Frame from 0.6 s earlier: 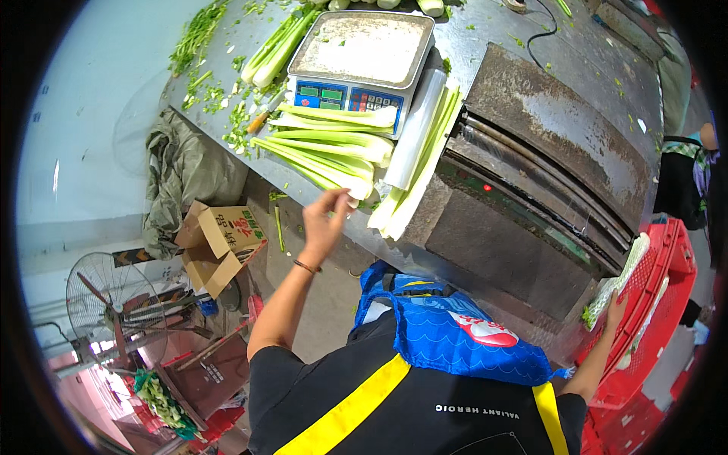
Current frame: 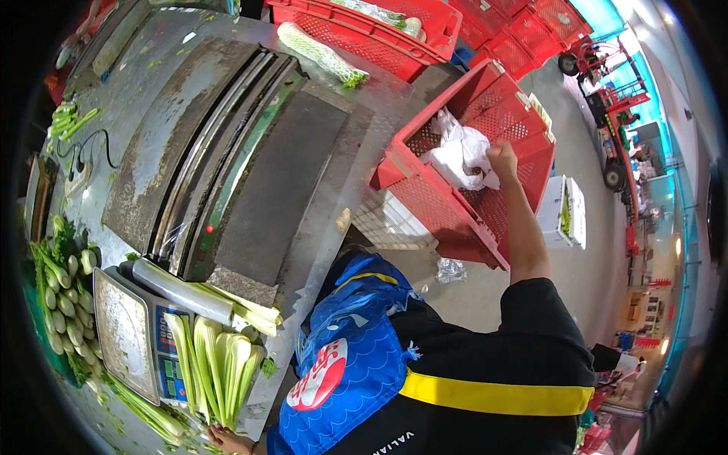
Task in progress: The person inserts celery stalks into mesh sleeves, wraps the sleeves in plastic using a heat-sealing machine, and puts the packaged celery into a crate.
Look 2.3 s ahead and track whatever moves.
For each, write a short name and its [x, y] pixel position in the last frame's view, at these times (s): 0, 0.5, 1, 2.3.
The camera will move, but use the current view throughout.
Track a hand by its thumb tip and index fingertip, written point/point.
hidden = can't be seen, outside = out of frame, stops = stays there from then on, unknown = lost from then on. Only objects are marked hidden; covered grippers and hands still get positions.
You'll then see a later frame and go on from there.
white foam mesh sleeve: hidden [449, 151] [271, 340] [250, 452]
left hand: [211, 427]/[209, 426] [238, 425]/[233, 424] [336, 414]/[308, 400] outside
right hand: [485, 152]/[493, 143] [441, 161]/[451, 156] [352, 387]/[327, 399] [197, 429]/[200, 428]

